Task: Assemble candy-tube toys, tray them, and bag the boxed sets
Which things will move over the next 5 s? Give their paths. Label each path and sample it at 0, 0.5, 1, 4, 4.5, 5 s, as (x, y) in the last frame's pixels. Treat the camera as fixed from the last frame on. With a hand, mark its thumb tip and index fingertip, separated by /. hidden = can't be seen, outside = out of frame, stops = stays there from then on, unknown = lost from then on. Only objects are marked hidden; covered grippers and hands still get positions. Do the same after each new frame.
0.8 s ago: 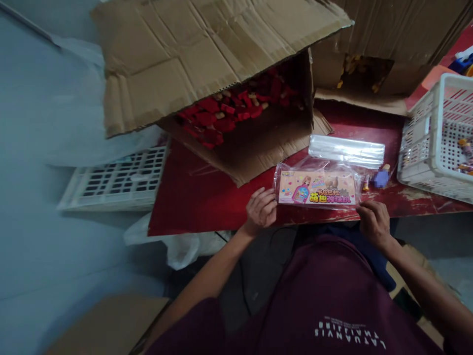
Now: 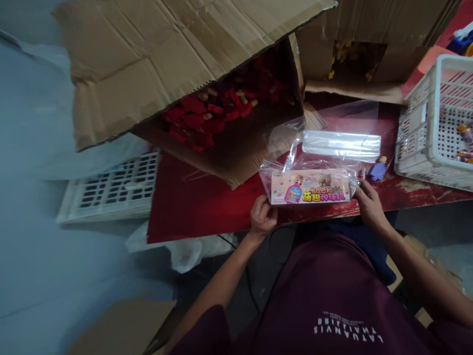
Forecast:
pink printed toy box: (310, 187) (310, 187) (310, 187) (309, 187) (316, 171) (324, 183)
clear plastic bag: (312, 170) (312, 176) (314, 175) (309, 186) (314, 184) (322, 186)
right hand: (353, 188)/(350, 187) (355, 161)/(355, 172) (351, 170)/(356, 165) (345, 189)/(332, 183) (353, 187)/(343, 191) (347, 196)/(357, 182)

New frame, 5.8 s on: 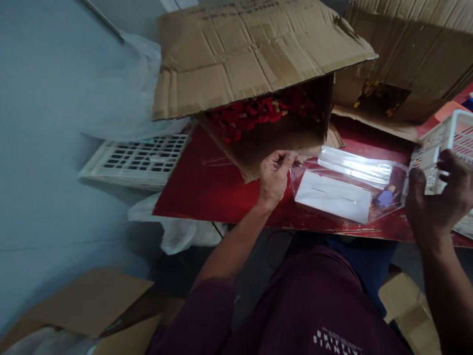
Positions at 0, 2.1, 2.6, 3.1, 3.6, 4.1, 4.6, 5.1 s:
clear plastic bag: (337, 187) (335, 186) (340, 191) (338, 189) (339, 190) (339, 195) (338, 199) (341, 196)
left hand: (295, 151)/(296, 156) (297, 153)/(287, 153) (307, 164)/(304, 155) (303, 161)/(305, 158) (295, 162)/(299, 159) (268, 165)/(296, 179) (297, 210)/(293, 198) (287, 201)/(281, 190)
right hand: (413, 174)/(433, 150) outside (461, 110)/(437, 126) unknown

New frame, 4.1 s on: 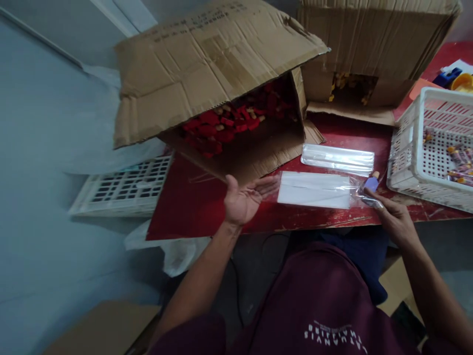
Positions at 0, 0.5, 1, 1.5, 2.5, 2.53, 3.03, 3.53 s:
left hand: (235, 172)/(271, 181) (279, 211)/(275, 199) (268, 204)/(260, 194) (310, 212)/(313, 184) (285, 213)/(291, 209) (285, 211)/(291, 207) (332, 205)/(333, 185) (324, 200)/(330, 184)
right hand: (371, 201)/(365, 189) (366, 211)/(362, 205) (384, 211)/(382, 200) (367, 205)/(362, 182) (358, 205)/(353, 206) (357, 204)/(353, 204) (358, 201)/(354, 202) (311, 205)/(305, 193)

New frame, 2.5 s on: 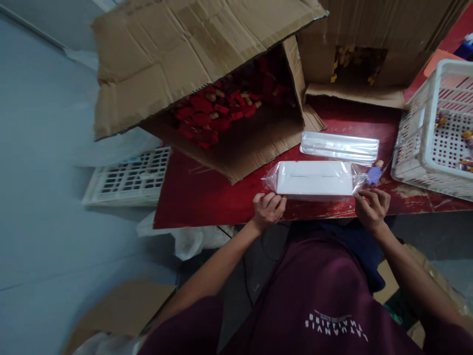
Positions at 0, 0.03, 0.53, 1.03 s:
left hand: (282, 204)/(288, 201) (282, 203)/(288, 199) (331, 197)/(332, 176) (322, 191)/(328, 175)
right hand: (358, 197)/(353, 198) (358, 196)/(353, 196) (358, 193)/(355, 194) (307, 198)/(301, 185)

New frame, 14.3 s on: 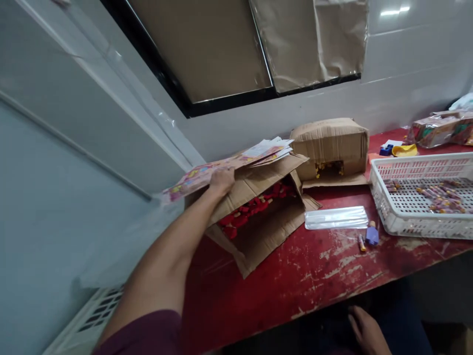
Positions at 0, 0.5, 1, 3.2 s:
stack of flat printed box blanks: (229, 166) (240, 170) (252, 174) (252, 174)
printed folding box with white flaps: (225, 164) (256, 116) (368, 292) (344, 320)
left hand: (233, 172)/(231, 171) (215, 124)/(217, 131) unknown
right hand: (350, 315)/(344, 315) (408, 207)/(407, 193) (412, 235)/(408, 233) (403, 297)/(397, 287)

